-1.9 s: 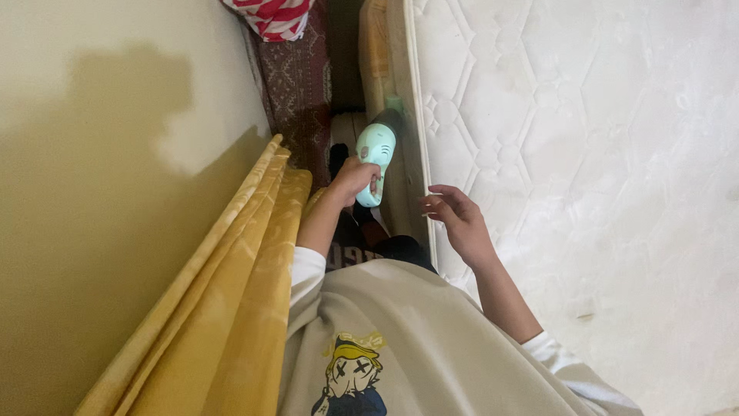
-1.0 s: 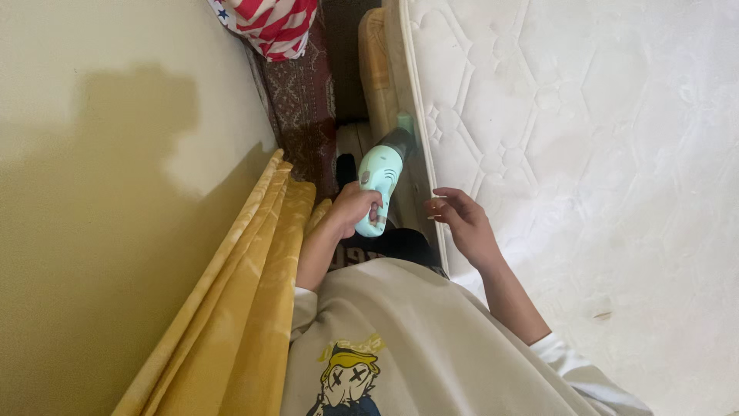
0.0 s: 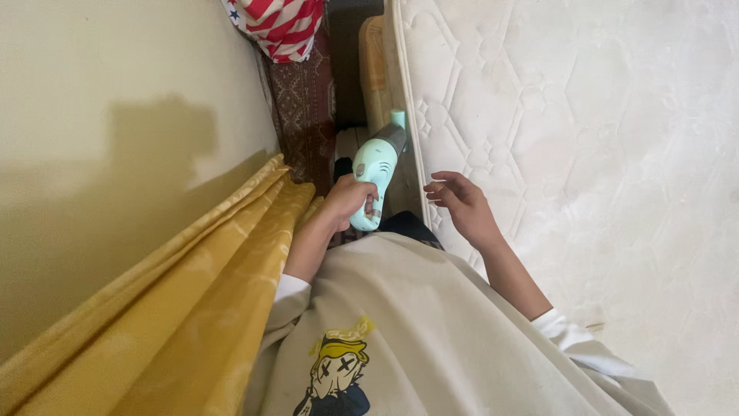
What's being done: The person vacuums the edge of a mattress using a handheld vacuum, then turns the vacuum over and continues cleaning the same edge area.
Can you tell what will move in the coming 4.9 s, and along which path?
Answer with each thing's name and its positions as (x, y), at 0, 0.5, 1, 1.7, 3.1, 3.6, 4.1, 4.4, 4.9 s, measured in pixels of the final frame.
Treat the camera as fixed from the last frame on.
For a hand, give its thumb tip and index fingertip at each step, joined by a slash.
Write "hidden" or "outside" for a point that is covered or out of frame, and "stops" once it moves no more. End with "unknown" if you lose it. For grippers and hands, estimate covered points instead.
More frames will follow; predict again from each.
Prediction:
mint green handheld vacuum: (376, 164) (381, 164) (383, 162) (385, 155) (378, 140) (376, 133) (370, 128) (370, 121) (368, 116)
left hand: (376, 194)/(374, 195) (384, 194)/(382, 194) (387, 188)/(385, 191) (387, 185)/(387, 185) (380, 167)/(377, 171) (378, 159)/(376, 163) (371, 154)/(371, 154) (373, 146)/(371, 149) (371, 139)/(369, 141)
right hand: (439, 186)/(433, 177) (440, 194)/(433, 185) (441, 195)/(434, 187) (448, 188)/(439, 180) (451, 167)/(442, 159) (449, 163)/(442, 156) (447, 152)/(440, 146) (445, 147)/(438, 140) (439, 145)/(433, 139)

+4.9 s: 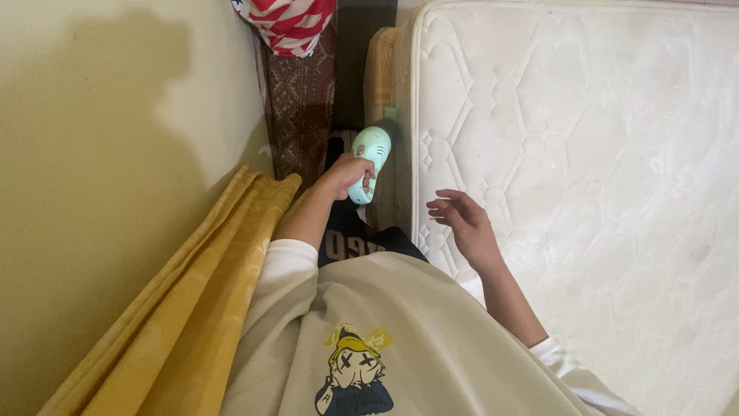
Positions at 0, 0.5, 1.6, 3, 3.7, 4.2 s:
mint green handheld vacuum: (373, 149) (376, 145) (364, 151) (381, 165) (381, 156) (381, 153)
left hand: (372, 173)/(370, 175) (377, 169)/(377, 174) (359, 183)/(359, 182) (379, 198)/(378, 202) (382, 187)/(380, 191) (381, 183)/(380, 186)
right hand: (444, 204)/(437, 194) (437, 202)/(431, 191) (423, 189)/(417, 180) (439, 203)/(431, 191) (438, 202)/(431, 190) (437, 197)/(429, 186)

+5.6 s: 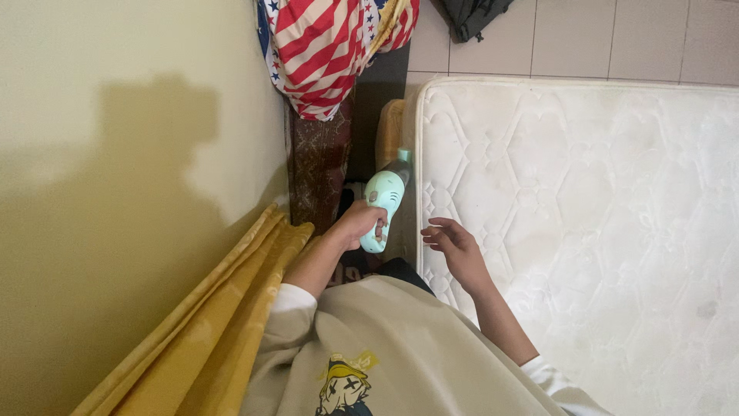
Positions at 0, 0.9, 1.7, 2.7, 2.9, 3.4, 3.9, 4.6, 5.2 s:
mint green handheld vacuum: (385, 194) (383, 190) (381, 183) (381, 174) (379, 171) (379, 165) (379, 160) (375, 162) (382, 164)
left hand: (384, 219)/(384, 222) (381, 216)/(380, 216) (381, 207)/(380, 209) (380, 196)/(379, 197) (377, 192)/(375, 194) (377, 185)/(374, 188) (377, 182)/(375, 184) (370, 187)/(369, 187) (379, 191)/(379, 191)
right hand: (437, 231)/(429, 222) (435, 227)/(429, 218) (437, 219)/(431, 212) (439, 214)/(432, 207) (440, 213)/(434, 206) (440, 208)/(433, 202) (432, 198)/(426, 193) (431, 196)/(427, 191) (438, 198)/(433, 192)

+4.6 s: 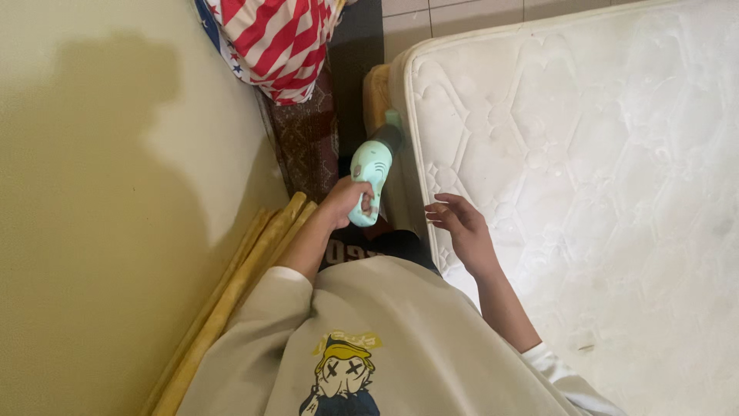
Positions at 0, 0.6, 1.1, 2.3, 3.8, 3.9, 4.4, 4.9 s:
mint green handheld vacuum: (372, 164) (381, 170) (382, 178) (385, 177) (388, 163) (387, 164) (387, 159) (383, 155)
left hand: (372, 192)/(371, 192) (383, 200)/(383, 200) (384, 207)/(382, 208) (389, 207)/(388, 205) (397, 195)/(396, 195) (394, 199)/(393, 197) (393, 197)/(391, 195) (390, 195)/(389, 189)
right hand: (442, 208)/(435, 198) (449, 209)/(442, 199) (453, 210)/(445, 199) (445, 210)/(436, 200) (455, 202)/(446, 193) (457, 202)/(447, 194) (450, 195)/(442, 186) (447, 192)/(440, 183)

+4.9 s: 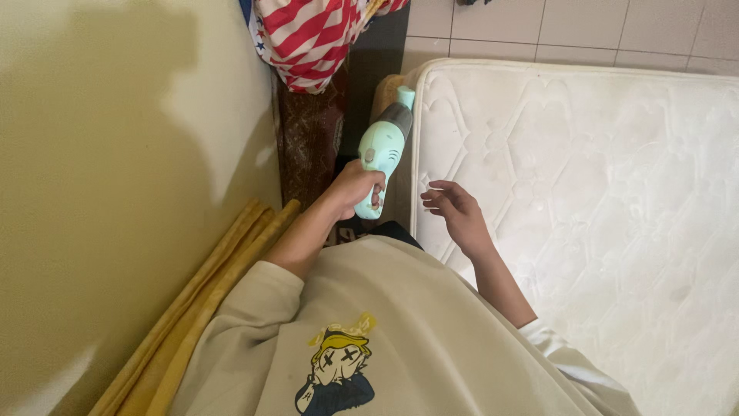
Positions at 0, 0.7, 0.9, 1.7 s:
mint green handheld vacuum: (382, 147) (382, 138) (384, 134) (383, 124)
left hand: (381, 186)/(381, 180) (382, 171)/(381, 170) (382, 174)/(383, 171) (385, 159)/(384, 160)

